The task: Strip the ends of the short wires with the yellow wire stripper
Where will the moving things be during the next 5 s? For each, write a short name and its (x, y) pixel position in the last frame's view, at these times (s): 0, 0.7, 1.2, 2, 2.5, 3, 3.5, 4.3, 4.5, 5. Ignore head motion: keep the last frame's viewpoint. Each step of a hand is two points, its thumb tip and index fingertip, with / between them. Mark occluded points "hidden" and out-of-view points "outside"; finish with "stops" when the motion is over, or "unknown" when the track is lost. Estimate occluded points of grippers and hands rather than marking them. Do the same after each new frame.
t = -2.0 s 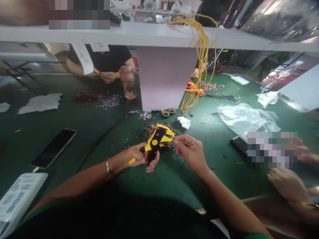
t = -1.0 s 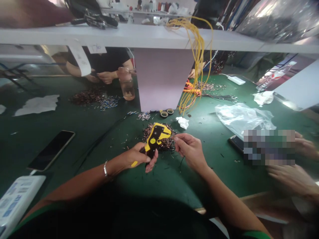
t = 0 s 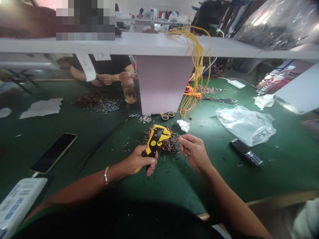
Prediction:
yellow and black wire stripper: (155, 141) (148, 135) (144, 126) (152, 130) (151, 128) (152, 136) (151, 137) (160, 146) stops
short black wire: hidden hidden hidden (168, 151) (174, 141) (181, 140) (178, 143) (171, 149) (173, 155) (169, 150)
left hand: (157, 162)/(155, 157) (151, 156)/(150, 151) (149, 148)/(148, 141) (154, 151)/(152, 145) (151, 149)/(152, 141) (145, 163)/(157, 151) (145, 164)/(158, 151) (153, 160)/(159, 146) (150, 159)/(158, 142) (151, 160)/(157, 148)
right hand: (178, 138)/(177, 140) (181, 138)/(181, 140) (177, 143)/(177, 146) (168, 151)/(167, 155) (178, 143)/(179, 144) (183, 142)/(182, 142) (181, 144)/(177, 148) (172, 149)/(170, 152) (170, 150)/(171, 153) (169, 150)/(169, 153)

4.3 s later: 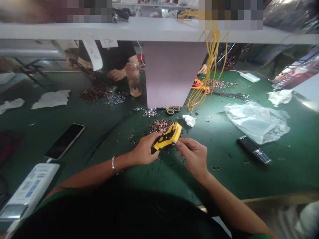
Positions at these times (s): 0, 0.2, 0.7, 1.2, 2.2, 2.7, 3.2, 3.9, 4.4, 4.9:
short black wire: (176, 142) (179, 149) (174, 143) (173, 142) (174, 147) (174, 145) (173, 144) (179, 137) stops
left hand: (158, 152)/(164, 139) (155, 151)/(163, 136) (156, 152)/(162, 141) (158, 156)/(164, 148) (156, 149)/(161, 142) (156, 149)/(161, 142) (156, 148)/(159, 144) (152, 157)/(163, 151) (152, 160)/(162, 159) (154, 160)/(159, 158)
right hand: (178, 142)/(176, 145) (176, 144)/(177, 147) (175, 143)/(175, 147) (175, 146)/(170, 146) (176, 146)/(172, 150) (175, 146)/(172, 150) (175, 147)/(171, 150) (181, 140)/(179, 141) stops

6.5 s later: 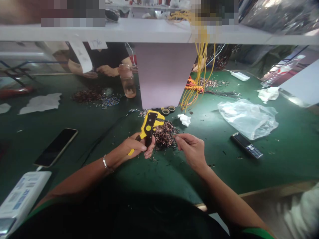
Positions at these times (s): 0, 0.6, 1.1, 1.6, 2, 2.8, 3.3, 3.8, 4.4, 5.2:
yellow and black wire stripper: (149, 127) (152, 127) (151, 127) (151, 128) (151, 130) (153, 135) stops
short black wire: hidden hidden (163, 147) (174, 137) (174, 134) (179, 132) (178, 131) (175, 130) stops
left hand: (145, 151)/(153, 143) (156, 148)/(156, 140) (155, 147)/(154, 139) (146, 152)/(155, 142) (144, 156)/(157, 144) (146, 160)/(159, 147) (148, 160)/(160, 148) (147, 161)/(160, 149) (146, 160)/(160, 150) (144, 161)/(159, 152)
right hand: (176, 138)/(174, 139) (166, 149)/(162, 152) (165, 149)/(162, 153) (177, 139)/(172, 139) (176, 139)/(173, 137) (181, 134)/(177, 139) (180, 134)/(177, 137) (179, 134)/(174, 134) (177, 135)/(175, 137) (178, 135)/(177, 137)

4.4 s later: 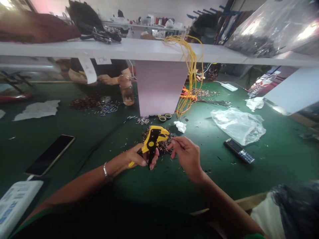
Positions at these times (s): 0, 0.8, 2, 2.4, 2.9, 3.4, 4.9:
left hand: (144, 166)/(158, 156) (143, 166)/(157, 158) (143, 166)/(156, 159) (143, 165)/(155, 159) (143, 166)/(155, 161) (145, 166)/(153, 163) (150, 160)/(151, 157)

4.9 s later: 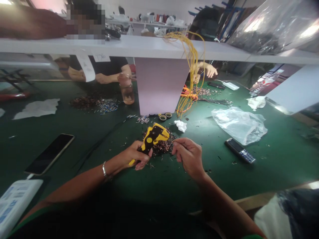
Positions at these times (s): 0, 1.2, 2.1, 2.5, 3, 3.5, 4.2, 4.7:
yellow and black wire stripper: (151, 139) (151, 137) (160, 123) (159, 119) (156, 132) (157, 139) stops
short black wire: (172, 141) (179, 134) (180, 139) (177, 143) (185, 137) (184, 135) (177, 138) (179, 139)
left hand: (149, 160)/(150, 157) (144, 156)/(154, 149) (158, 147)/(170, 137) (160, 142)/(170, 131) (150, 154)/(161, 144) (152, 162)/(167, 149) (152, 163)/(167, 150) (150, 164)/(167, 151)
right hand: (174, 142)/(174, 144) (182, 136)/(181, 136) (183, 141)/(180, 143) (179, 145)/(176, 146) (187, 140)/(185, 141) (187, 140)/(182, 140) (180, 144)/(173, 142) (181, 142)/(178, 142)

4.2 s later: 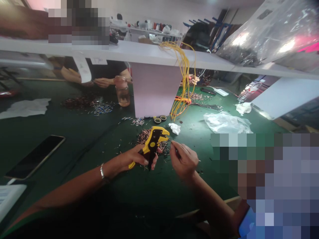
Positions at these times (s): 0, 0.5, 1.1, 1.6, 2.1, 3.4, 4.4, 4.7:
yellow and black wire stripper: (153, 143) (151, 143) (151, 144) (151, 144) (150, 144) (151, 144) (149, 125) (159, 122)
left hand: (147, 165)/(161, 152) (144, 165)/(161, 153) (143, 166)/(160, 155) (144, 167)/(157, 159) (145, 166)/(155, 161) (150, 165)/(152, 162) (151, 147)/(153, 138) (161, 141)/(160, 136)
right hand: (174, 145)/(167, 143) (175, 144)/(172, 143) (174, 145)/(171, 144) (174, 146)/(172, 145) (174, 146)/(172, 145) (175, 146)/(174, 146) (172, 145)/(170, 146) (170, 147)/(168, 148)

